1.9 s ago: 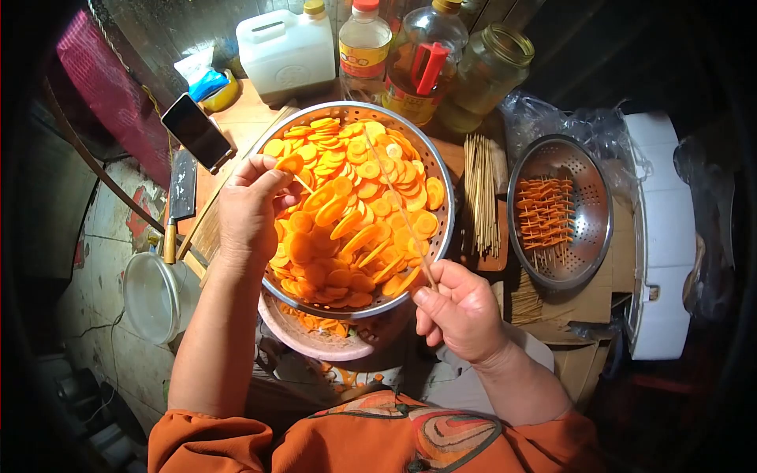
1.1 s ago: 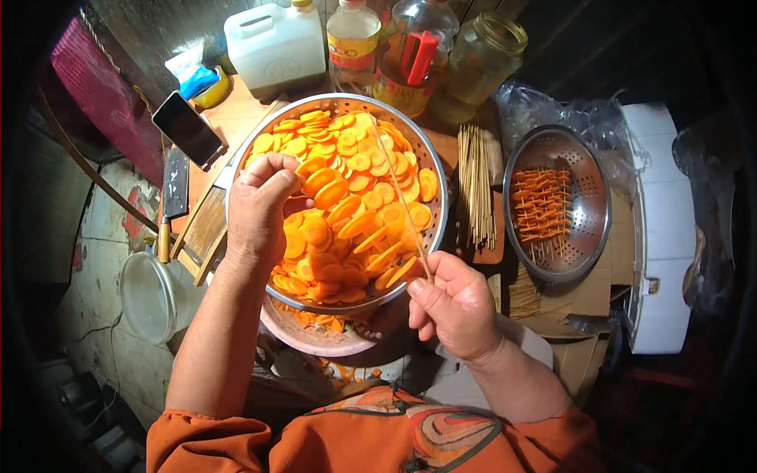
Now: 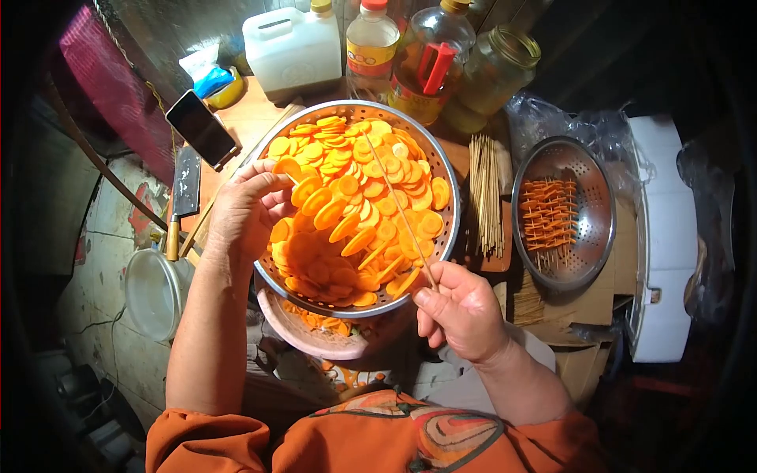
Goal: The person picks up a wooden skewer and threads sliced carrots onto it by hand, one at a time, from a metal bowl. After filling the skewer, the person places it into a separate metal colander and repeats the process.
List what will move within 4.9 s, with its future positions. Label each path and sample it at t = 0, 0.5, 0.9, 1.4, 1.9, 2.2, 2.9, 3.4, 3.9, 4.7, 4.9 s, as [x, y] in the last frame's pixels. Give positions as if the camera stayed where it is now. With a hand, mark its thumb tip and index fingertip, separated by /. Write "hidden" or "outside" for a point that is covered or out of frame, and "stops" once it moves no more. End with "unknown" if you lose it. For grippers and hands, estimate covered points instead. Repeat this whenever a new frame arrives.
wooden skewer with carrot slices: [355, 234] [351, 236] [356, 235] [564, 152] [551, 219] [543, 219] [549, 217] stops
wooden skewer: [400, 209] [393, 215] [397, 212] [594, 164] [574, 218] [555, 220] [560, 192] [445, 150] [417, 173] [378, 207] [366, 235]
carrot slice: [305, 189] [310, 190] [313, 185] [562, 104] hidden hidden hidden hidden hidden hidden hidden
carrot slice: [287, 170] [302, 178] [304, 175] [560, 94] hidden hidden hidden hidden hidden hidden hidden
carrot slice: hidden hidden hidden hidden hidden hidden hidden hidden hidden [340, 233] [316, 195]
left hand: [278, 174]/[275, 168] [290, 179]/[289, 178] [292, 173]/[294, 174] [324, 179]/[326, 157] [350, 197]/[353, 175] [354, 196]/[357, 175] [366, 200]/[369, 193] [400, 237]/[403, 219] [366, 256]/[358, 241] [329, 230]/[329, 224] [311, 199]/[306, 194]
right hand: [421, 292]/[413, 294] [412, 298]/[406, 292] [413, 294]/[406, 288] [579, 212]/[573, 215] [564, 249]/[559, 250] [554, 252]/[551, 253] [562, 237]/[553, 240] [479, 224]/[463, 230] [465, 240]/[443, 239] [433, 266]/[414, 265] [425, 279]/[409, 280]

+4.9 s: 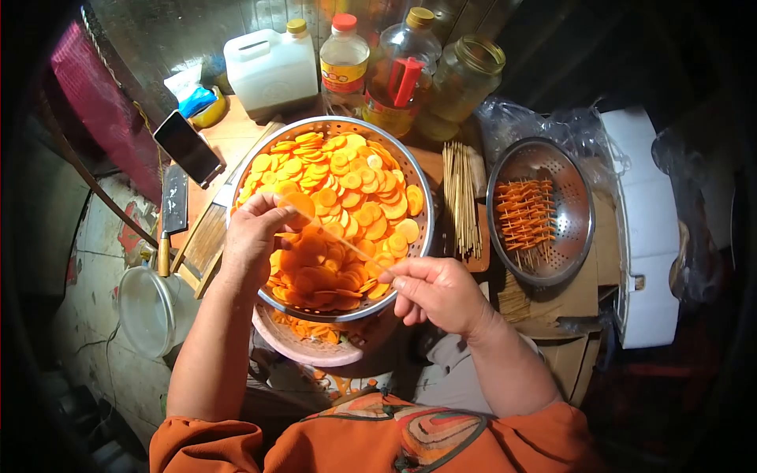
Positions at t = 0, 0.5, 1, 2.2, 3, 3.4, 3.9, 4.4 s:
wooden skewer: [343, 241] [331, 239] [346, 247] [403, 195] [373, 222] [341, 235] [342, 234] [361, 212]
carrot slice: [297, 207] [279, 195] [289, 198] [420, 236] [407, 267] [390, 279] [390, 282] [396, 256]
carrot slice: hidden hidden hidden hidden [343, 183] [290, 174] [292, 172] [375, 232]
left hand: [292, 211]/[287, 207] [275, 203]/[272, 191] [281, 203]/[282, 198] [352, 232]/[360, 219] [337, 183]/[325, 187] [282, 179]/[279, 172] [288, 181]/[283, 176] [371, 236]/[366, 232]
right hand: [399, 279]/[386, 281] [394, 285]/[383, 288] [399, 286]/[388, 291] [422, 257]/[418, 252] [417, 286]/[414, 281] [397, 302]/[389, 293] [400, 301]/[395, 299] [403, 275]/[401, 279]

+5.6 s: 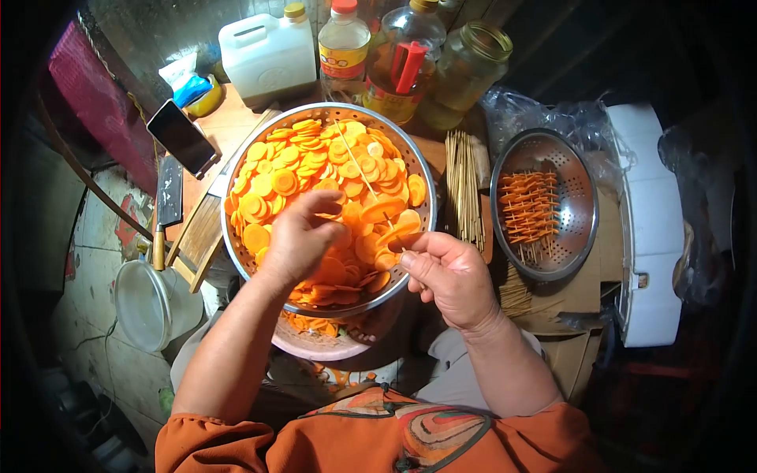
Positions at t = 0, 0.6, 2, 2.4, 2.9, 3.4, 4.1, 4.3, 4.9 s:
wooden skewer: [369, 186] [377, 189] [375, 203] [328, 227] [311, 230] [310, 241] [303, 245] [320, 234] [328, 225]
carrot slice: [400, 240] [408, 242] [411, 253] [387, 274] [367, 277] [366, 283] [356, 289] [358, 274] [361, 263]
carrot slice: [383, 209] [390, 214] [394, 228] [357, 255] [337, 257] [337, 264] [326, 270] [334, 251] [340, 238]
carrot slice: hidden hidden [349, 164] [269, 162] [257, 178] [261, 187] [249, 180] [295, 201] [325, 219]
left hand: [337, 228]/[337, 197] [352, 255]/[356, 241] [337, 164]/[334, 160] [264, 170]/[263, 167] [255, 183]/[249, 179] [259, 195]/[251, 194] [247, 187]/[245, 183] [286, 208]/[283, 200] [311, 233]/[307, 211]
right hand: [405, 256]/[398, 258] [413, 258]/[405, 260] [422, 274]/[411, 267] [393, 293]/[397, 301] [372, 295]/[370, 297] [373, 302]/[365, 297] [360, 306]/[359, 308] [365, 293]/[358, 293] [368, 278]/[362, 284]

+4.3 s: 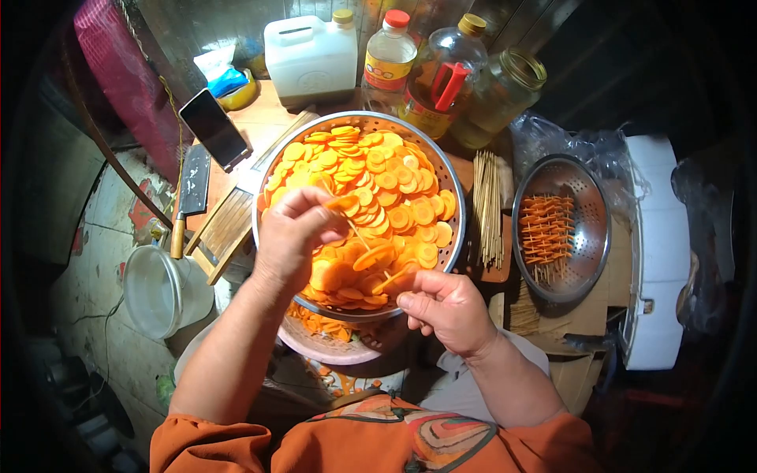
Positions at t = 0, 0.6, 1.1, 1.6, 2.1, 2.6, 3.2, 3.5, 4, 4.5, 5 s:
wooden skewer: [362, 239] [370, 231] [372, 218] [341, 248] [341, 249] [363, 234] [397, 203] [400, 207] [392, 214] [370, 237] [363, 241]
carrot slice: [395, 280] [399, 270] [401, 265] [387, 294] [389, 294] [396, 276] [432, 259] [432, 264] [425, 267] [416, 284] [412, 289]
carrot slice: [374, 257] [381, 244] [386, 241] [360, 271] [361, 273] [376, 252] [411, 227] [413, 233] [407, 238] [389, 261] [385, 266]
carrot slice: [339, 205] [368, 225] [374, 222] [346, 255] [345, 257] [362, 234] [400, 207] [403, 213] [395, 219] [374, 244] [369, 251]
carrot slice: hidden hidden hidden [292, 184] [289, 179] [351, 214] [388, 189] [391, 195] [385, 200] [359, 225] [353, 232]
carrot slice: hidden hidden hidden hidden hidden hidden hidden hidden hidden [326, 175] [306, 168]
left hand: [331, 210]/[327, 202] [353, 237]/[351, 215] [301, 228]/[292, 217] [287, 186]/[284, 180] [285, 185]/[285, 180] [342, 218]/[339, 211] [353, 223]/[356, 211] [376, 254]/[372, 241] [374, 255]/[376, 243] [319, 181]/[314, 176] [302, 174]/[299, 169]
right hand: [401, 299]/[392, 298] [405, 285]/[398, 290] [410, 282]/[400, 286] [393, 310]/[383, 310] [394, 311]/[383, 311] [402, 294]/[390, 293] [434, 272]/[418, 266] [438, 277]/[423, 267] [432, 283]/[419, 274] [423, 301]/[411, 298] [417, 305]/[406, 302]

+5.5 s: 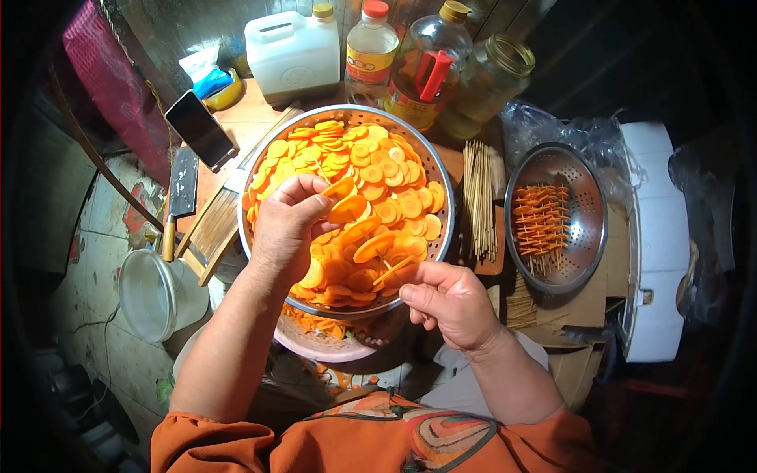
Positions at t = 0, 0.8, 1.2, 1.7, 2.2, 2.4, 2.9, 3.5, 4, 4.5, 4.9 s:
wooden skewer: [360, 229] [341, 238] [332, 243] [330, 244] [330, 242] [336, 238] [338, 231] [338, 233] [377, 209] [372, 213] [368, 218]
carrot slice: [396, 273] [387, 282] [382, 287] [379, 290] [378, 291] [378, 285] [381, 280] [379, 283] [407, 254] [405, 259] [402, 260]
carrot slice: [374, 247] [360, 259] [352, 265] [353, 270] [354, 268] [355, 260] [360, 255] [356, 257] [390, 229] [384, 233] [381, 237]
carrot slice: [360, 231] [345, 243] [337, 250] [336, 254] [337, 251] [339, 244] [342, 237] [341, 239] [377, 208] [372, 214] [367, 219]
carrot slice: [347, 209] [329, 224] [320, 231] [319, 235] [320, 230] [322, 220] [327, 215] [325, 218] [364, 190] [358, 196] [354, 200]
carrot slice: [336, 190] [316, 206] [305, 214] [301, 217] [304, 210] [309, 200] [313, 196] [313, 197] [354, 172] [347, 178] [342, 181]
carrot slice: hidden hidden [296, 188] [271, 173] [278, 171] [301, 181] [304, 179] [305, 179] [346, 159] [339, 164] [335, 169]
left hand: [324, 197]/[322, 189] [301, 267]/[297, 252] [285, 197]/[283, 189] [267, 179]/[265, 171] [275, 177]/[266, 172] [287, 191]/[283, 184] [293, 190]/[290, 181] [296, 190]/[295, 181] [319, 233]/[320, 220] [349, 293]/[352, 280] [362, 300]/[364, 289]

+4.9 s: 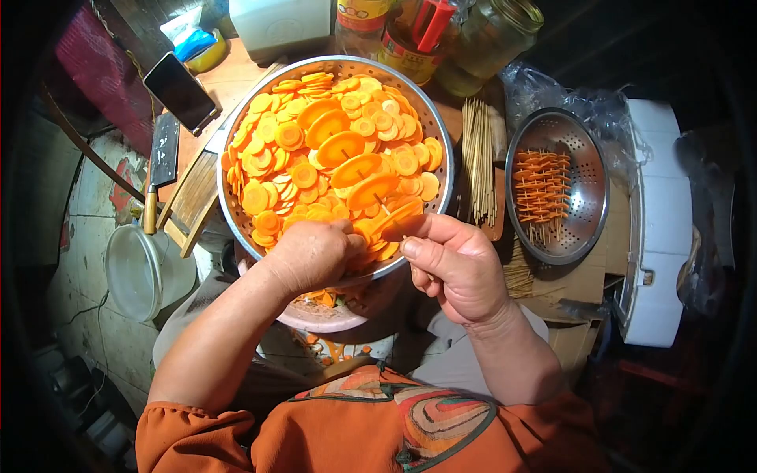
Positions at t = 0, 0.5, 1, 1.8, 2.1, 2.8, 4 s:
wooden skewer: [357, 169] [390, 154] [392, 151] [393, 149] [383, 153] [388, 152] [328, 186]
carrot slice: [397, 219] [424, 207] [426, 206] [428, 205] [419, 206] [423, 207] [392, 249]
carrot slice: [373, 192] [404, 176] [405, 175] [406, 173] [396, 174] [402, 176] [360, 224]
carrot slice: [356, 170] [389, 154] [392, 153] [393, 149] [381, 153] [389, 153] [339, 204]
carrot slice: [341, 149] [376, 134] [377, 130] [379, 125] [369, 128] [376, 129] [319, 181]
carrot slice: [328, 128] [363, 112] [367, 109] [367, 103] [355, 106] [362, 107] [301, 162]
carrot slice: [319, 114] [356, 98] [359, 94] [359, 87] [348, 91] [353, 91] [286, 145]
left hand: [351, 266]/[354, 253] [303, 169]/[307, 129] [291, 179]/[292, 164] [294, 260]/[289, 265] [302, 211]/[323, 195] [329, 231]/[319, 213] [261, 123]/[257, 121]
right hand: [408, 243]/[391, 231] [438, 228]/[419, 224] [439, 230]/[421, 219] [442, 228]/[423, 218] [433, 229]/[413, 217] [438, 230]/[418, 217] [403, 268]/[388, 263]

